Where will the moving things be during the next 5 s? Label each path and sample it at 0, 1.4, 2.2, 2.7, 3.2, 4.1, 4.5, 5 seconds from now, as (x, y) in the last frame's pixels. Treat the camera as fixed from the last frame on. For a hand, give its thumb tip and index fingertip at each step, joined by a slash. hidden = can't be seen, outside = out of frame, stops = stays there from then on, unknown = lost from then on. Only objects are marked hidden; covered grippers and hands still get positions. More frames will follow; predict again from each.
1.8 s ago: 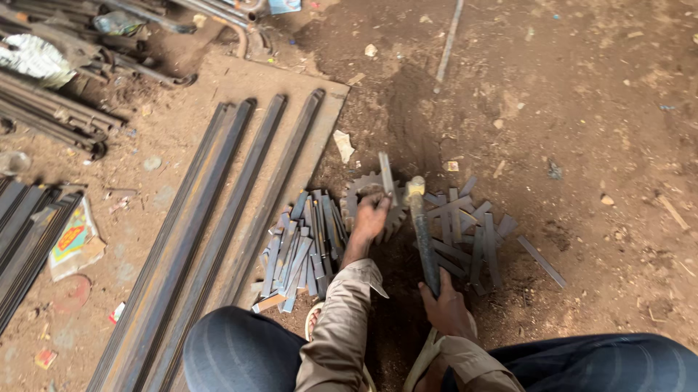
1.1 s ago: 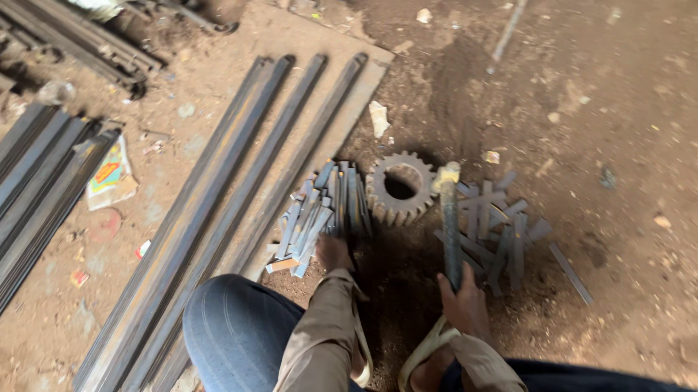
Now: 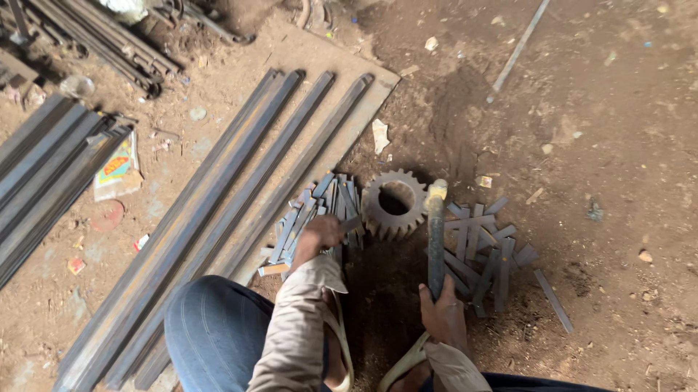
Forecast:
ball-peen hammer with dark handle: (435, 235) (444, 243) (405, 219) (391, 214) (433, 245) (424, 248) (428, 255) (430, 250)
short flat metal strip: (345, 228) (382, 197) (377, 203) (379, 215) (379, 192) (398, 193) (401, 197) (407, 194)
left hand: (345, 230)/(343, 226) (381, 213)/(379, 219) (376, 216)/(370, 231) (380, 231)/(382, 246) (389, 205)/(389, 208) (393, 194)/(401, 198) (402, 205)/(400, 214) (396, 217)/(394, 220)
right hand: (424, 286)/(440, 277) (420, 289)/(430, 295) (401, 284)/(409, 282) (389, 258)/(404, 256) (425, 297)/(431, 308) (414, 303)/(423, 318) (413, 305)/(422, 316) (415, 303)/(424, 303)

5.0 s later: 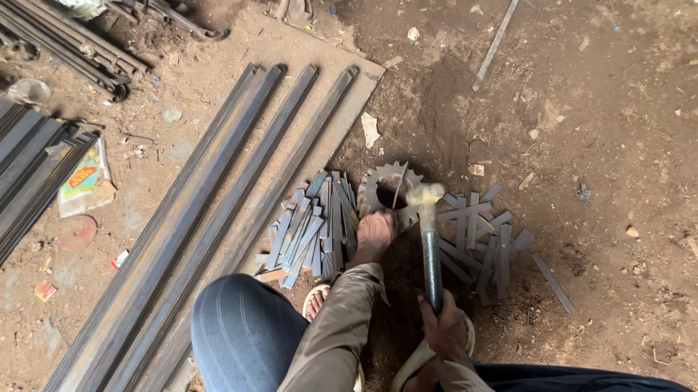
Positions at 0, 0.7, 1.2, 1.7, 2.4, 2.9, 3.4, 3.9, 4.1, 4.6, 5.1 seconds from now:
ball-peen hammer with dark handle: (430, 242) (449, 220) (441, 223) (435, 229) (429, 232) (431, 232) (416, 221) (427, 228) (429, 227) (425, 230) (428, 235)
short flat metal strip: (398, 189) (393, 185) (405, 192) (397, 187) (397, 189) (393, 184) (392, 191) (388, 180) (387, 180) (381, 182) (373, 182)
left hand: (390, 213)/(387, 215) (389, 216)/(385, 218) (400, 216)/(382, 221) (388, 220)/(381, 209) (400, 187)/(404, 192) (381, 228)/(381, 210) (389, 231)/(386, 221) (383, 209)/(381, 196) (381, 202)/(377, 205) (370, 187)/(378, 188) (364, 202)/(355, 207)
right hand: (421, 296)/(429, 295) (437, 279)/(448, 279) (429, 278)/(442, 272) (431, 280)/(448, 287) (424, 283)/(440, 287) (424, 284)/(437, 291) (417, 268)/(434, 241) (428, 276)/(447, 252) (426, 275)/(445, 251) (424, 276)/(444, 254) (423, 281)/(443, 255)

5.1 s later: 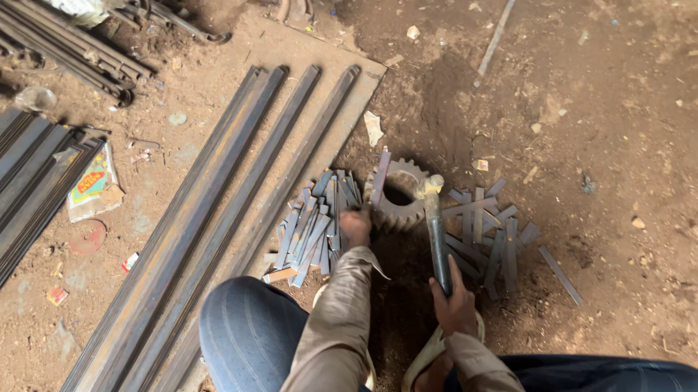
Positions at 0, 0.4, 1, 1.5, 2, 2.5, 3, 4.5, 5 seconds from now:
ball-peen hammer with dark handle: (436, 231) (416, 222) (414, 209) (433, 237) (431, 235) (430, 245) (466, 226) (437, 239) (430, 237)
left hand: (371, 200)/(361, 205) (382, 209)/(381, 212) (377, 208)/(373, 215) (374, 203)/(370, 205) (379, 211)/(378, 200) (383, 208)/(376, 214) (376, 215)/(369, 228) (390, 196)/(389, 189) (397, 193)/(401, 188)
right hand: (432, 278)/(452, 251) (419, 274)/(433, 247) (417, 260)/(433, 231) (438, 283)/(450, 257) (436, 286)/(450, 257) (431, 290)/(446, 286) (435, 277)/(435, 262) (442, 290)/(446, 302) (435, 288)/(436, 299)

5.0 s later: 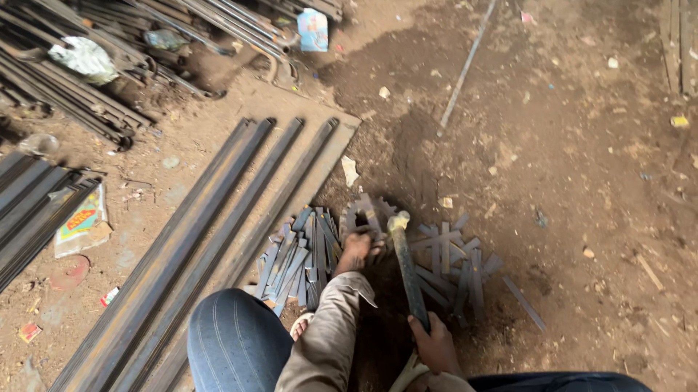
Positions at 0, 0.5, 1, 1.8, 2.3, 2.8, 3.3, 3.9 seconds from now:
ball-peen hammer with dark handle: (407, 267) (412, 274) (407, 268) (406, 271) (405, 276) (437, 258) (411, 234) (412, 266)
left hand: (376, 227)/(380, 223) (362, 222)/(371, 230) (367, 219)/(379, 223) (377, 234)/(373, 235) (372, 245)/(370, 252) stops
right hand: (412, 316)/(414, 327) (415, 326)/(421, 334) (411, 326)/(420, 327) (405, 330)/(417, 336) (407, 330)/(420, 336) (412, 305)/(424, 302) (410, 295)/(422, 283) (412, 314)/(426, 319)

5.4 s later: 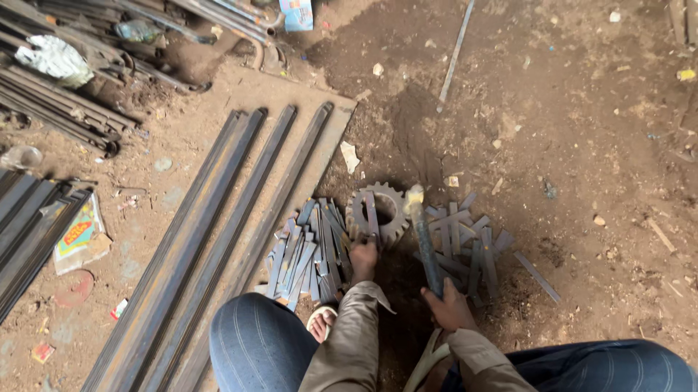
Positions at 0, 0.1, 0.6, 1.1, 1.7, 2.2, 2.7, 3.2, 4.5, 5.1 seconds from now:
ball-peen hammer with dark handle: (423, 238) (421, 242) (418, 243) (419, 246) (416, 288) (416, 286) (425, 236) (425, 252) (429, 255) (417, 238)
short flat metal strip: (372, 216) (375, 215) (383, 202) (395, 206) (406, 208) (396, 198) (382, 205) (380, 207) (386, 218) (390, 219)
left hand: (376, 229)/(369, 232) (383, 223)/(383, 230) (370, 210)/(381, 210) (366, 226)/(360, 228) (384, 184)/(382, 189) (370, 192)/(371, 192) (381, 227)/(378, 220) (377, 210)/(383, 216) (381, 234)/(360, 241) (387, 237)/(372, 258)
right hand: (422, 289)/(442, 283) (421, 293)/(444, 283) (416, 295)/(436, 288) (420, 295)/(431, 284) (418, 306)/(430, 290) (413, 300)/(427, 285) (417, 292)/(435, 264) (418, 314)/(441, 278) (422, 306)/(433, 315) (416, 290)/(428, 283)

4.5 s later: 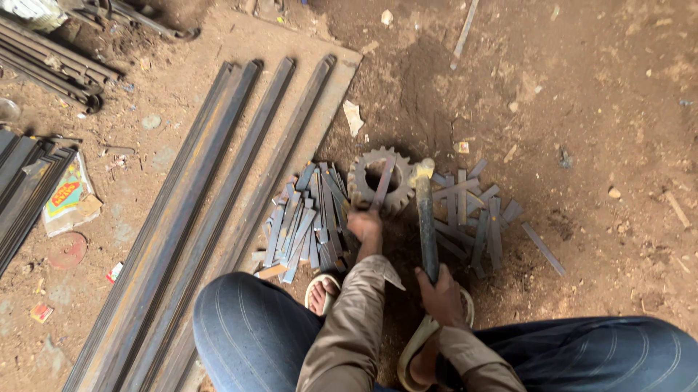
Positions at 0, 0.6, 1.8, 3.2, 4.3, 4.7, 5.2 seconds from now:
ball-peen hammer with dark handle: (426, 220) (415, 204) (417, 213) stops
short flat metal strip: (384, 183) (388, 184) (381, 171) (383, 175) (383, 175) (380, 174) (378, 170)
left hand: (379, 199)/(358, 206) (385, 201)/(370, 222) (380, 170)/(394, 182) (372, 201)/(381, 208) (378, 219)/(372, 196) (378, 202)/(376, 202) (379, 175)/(384, 181)
right hand: (418, 269)/(428, 277) (413, 255)/(425, 248) (416, 269)/(423, 271) (417, 260)/(423, 257) stops

